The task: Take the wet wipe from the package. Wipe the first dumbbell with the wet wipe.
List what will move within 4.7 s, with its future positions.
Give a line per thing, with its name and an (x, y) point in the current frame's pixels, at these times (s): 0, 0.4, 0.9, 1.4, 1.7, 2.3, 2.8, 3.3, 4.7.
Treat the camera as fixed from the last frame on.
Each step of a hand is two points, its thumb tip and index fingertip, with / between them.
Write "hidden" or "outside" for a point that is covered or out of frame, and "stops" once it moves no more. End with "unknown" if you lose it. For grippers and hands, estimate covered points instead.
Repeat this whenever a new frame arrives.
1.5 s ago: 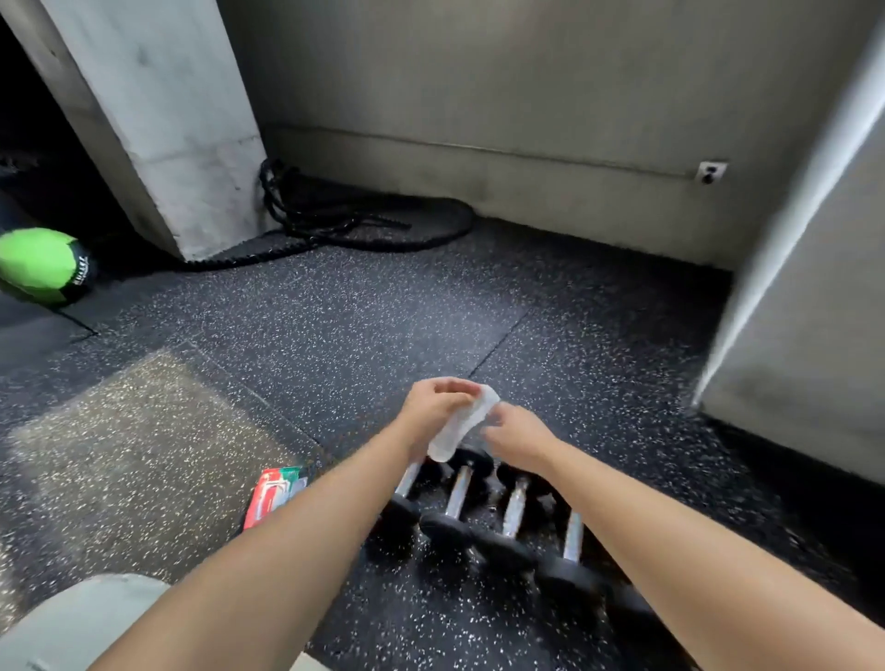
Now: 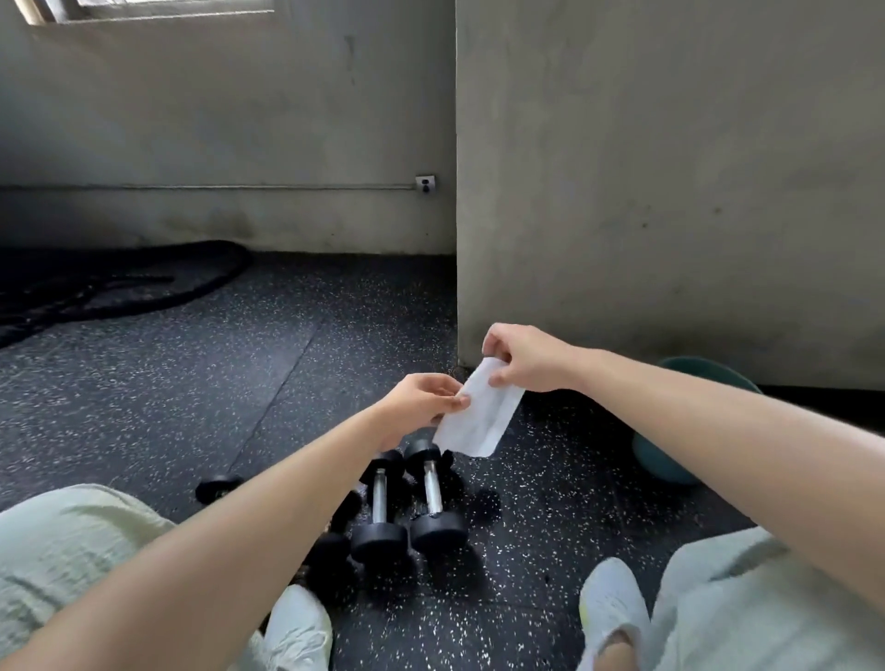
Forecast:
white wet wipe: (480, 410) (495, 381) (479, 408) (467, 440) (449, 469) (427, 471) (423, 472) (430, 461) (435, 475)
left hand: (468, 402)/(467, 403) (485, 365)/(489, 373) (467, 406)/(468, 416) (451, 433)/(457, 431) (405, 481)/(411, 474) (409, 495)/(416, 485) stops
right hand: (493, 380)/(487, 356) (505, 368)/(500, 364) (484, 377)/(477, 379) (460, 433)/(458, 428) (460, 463)/(445, 460) (437, 479)/(427, 474) (438, 487)/(426, 473) (435, 469)/(430, 475) (428, 469)/(432, 474)

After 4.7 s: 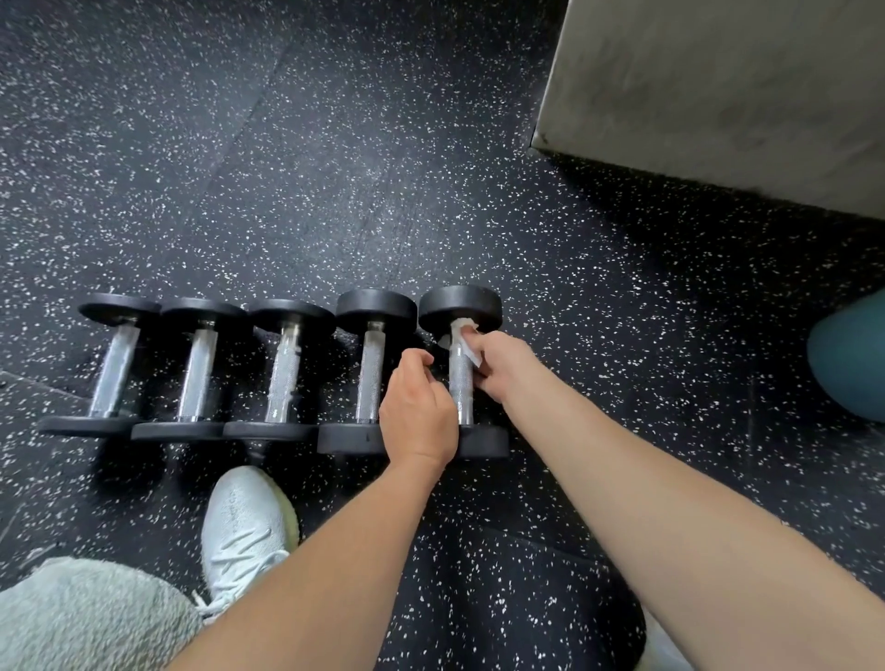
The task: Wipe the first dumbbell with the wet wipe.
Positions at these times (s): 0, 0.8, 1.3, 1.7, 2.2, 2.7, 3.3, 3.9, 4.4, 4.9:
white wet wipe: (467, 343) (491, 346) (472, 329) (449, 334) (449, 357) (447, 364) (451, 345) (454, 403) (463, 402) (476, 393)
black dumbbell with chrome handle: (462, 375) (462, 375) (462, 375) (462, 375) (462, 375) (461, 374) (462, 373) (462, 373) (467, 372) (481, 372)
left hand: (424, 379)/(428, 362) (428, 380)/(430, 362) (426, 371)/(428, 359) (424, 380)/(428, 363) (477, 466)/(439, 429) (461, 467)/(441, 429) (461, 465)/(441, 428) (463, 464)/(444, 425) (468, 463)/(453, 424) (493, 464)/(482, 423)
right hand: (458, 332)/(462, 340) (496, 339)/(493, 332) (486, 330)/(484, 323) (483, 359)/(464, 339) (477, 365)/(467, 360) (473, 376)/(465, 373) (473, 356)/(463, 355) (477, 405)/(463, 409) (479, 402)/(464, 407) (496, 396)/(482, 395)

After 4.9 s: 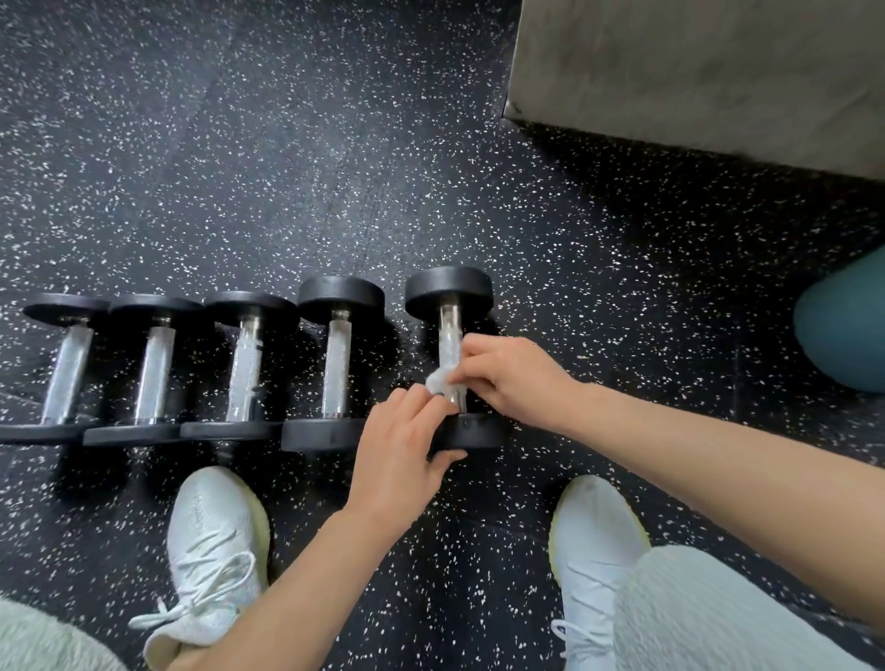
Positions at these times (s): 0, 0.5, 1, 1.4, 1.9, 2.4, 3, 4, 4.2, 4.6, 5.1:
white wet wipe: (441, 382) (443, 366) (448, 351) (453, 398) (458, 389) (461, 389) (455, 343) (472, 322) (479, 344) (477, 316) (479, 328)
black dumbbell with chrome handle: (449, 360) (451, 359) (457, 359) (460, 358) (467, 358) (471, 358) (472, 359) (484, 358) (482, 358) (493, 356) (492, 355)
left hand: (462, 455)/(449, 413) (459, 453)/(423, 423) (466, 447)/(441, 420) (472, 448)/(452, 417) (481, 456)/(468, 405) (482, 452)/(471, 413) (480, 453)/(466, 408) (503, 447)/(490, 405) (494, 450)/(480, 408) (514, 447)/(500, 413) (497, 445)/(494, 411)
right hand: (463, 385)/(448, 383) (463, 365)/(453, 368) (469, 355)/(462, 356) (477, 399)/(462, 405) (477, 391)/(466, 397) (497, 392)/(480, 397) (484, 354)/(471, 355) (505, 336)/(492, 335) (503, 359)/(498, 359) (498, 329)/(494, 329) (509, 347)/(498, 342)

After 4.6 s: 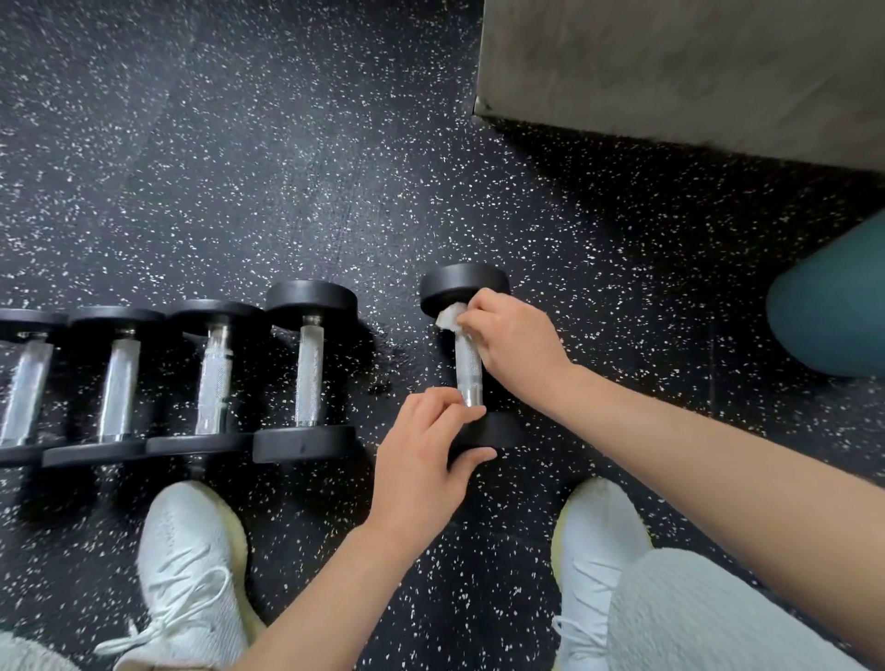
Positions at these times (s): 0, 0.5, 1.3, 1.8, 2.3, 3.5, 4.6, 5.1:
white wet wipe: (451, 317) (453, 328) (468, 316) (474, 323) (482, 324) (483, 396) (497, 355) (498, 353)
black dumbbell with chrome handle: (467, 357) (466, 356) (481, 357) (487, 359) (496, 359) (492, 357) (509, 357) (514, 355)
left hand: (490, 449)/(475, 414) (473, 447)/(470, 412) (473, 452)/(484, 422) (479, 451)/(484, 420) (496, 449)/(505, 420) (483, 446)/(497, 418) (501, 450)/(519, 418) (495, 449)/(532, 413)
right hand: (472, 329)/(469, 330) (484, 346)/(473, 342) (498, 330)/(489, 327) (492, 332)/(489, 333) (499, 333)/(493, 333) (507, 400)/(500, 400) (515, 364)/(509, 364) (515, 360)/(506, 360)

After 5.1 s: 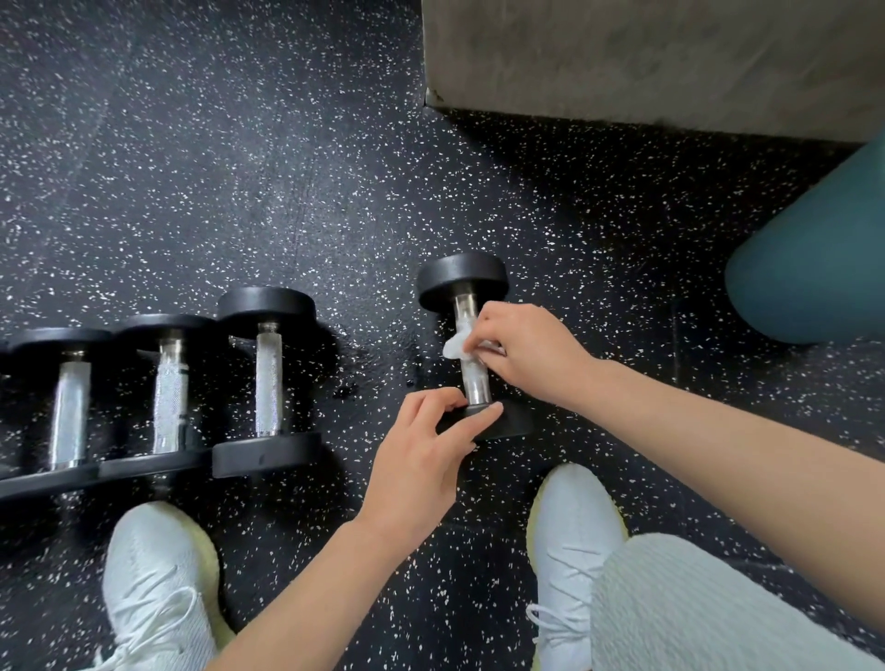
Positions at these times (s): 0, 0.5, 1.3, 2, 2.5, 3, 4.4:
white wet wipe: (456, 346) (457, 347) (471, 344) (479, 343) (484, 340) (493, 328) (503, 328)
black dumbbell with chrome handle: (472, 347) (472, 347) (482, 347) (488, 345) (496, 344) (502, 344) (515, 341)
left hand: (459, 444)/(492, 404) (460, 442)/(476, 407) (477, 436)/(493, 402) (489, 437)/(493, 404) (502, 431)/(498, 407) (513, 432)/(512, 403) (536, 427)/(534, 401)
right hand: (473, 352)/(465, 353) (473, 354)/(467, 357) (490, 345)/(482, 350) (499, 346)/(491, 350) (502, 344)/(494, 349) (514, 336)/(505, 341) (522, 332)/(514, 339)

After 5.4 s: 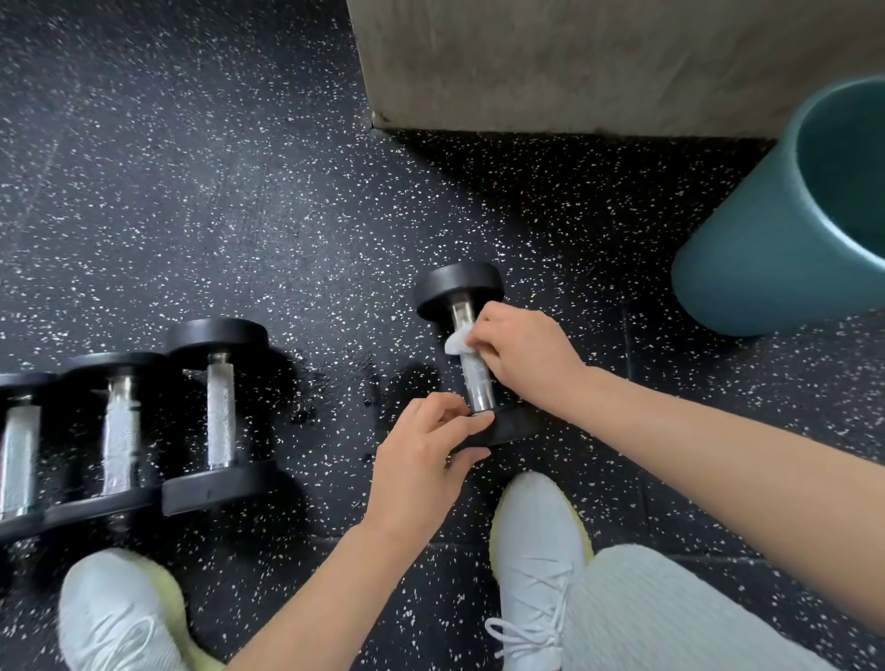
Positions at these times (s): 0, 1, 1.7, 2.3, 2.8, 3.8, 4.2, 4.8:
white wet wipe: (459, 342) (476, 339) (477, 325) (500, 378) (505, 372) (534, 305) (549, 330) (567, 375)
black dumbbell with chrome handle: (473, 356) (493, 355) (495, 352) (507, 350) (513, 347) (554, 341) (565, 339) (562, 339)
left hand: (479, 448)/(483, 417) (517, 445)/(465, 388) (530, 448)/(469, 425) (532, 454)/(491, 420) (547, 449)/(503, 415) (550, 435)/(535, 398) (579, 432)/(553, 402) (572, 437)/(548, 401)
right hand: (478, 344)/(475, 350) (499, 345)/(493, 346) (495, 329)/(490, 335) (520, 376)/(509, 382) (523, 371)/(510, 381) (553, 310)/(544, 318) (569, 324)/(558, 335) (584, 373)/(580, 381)

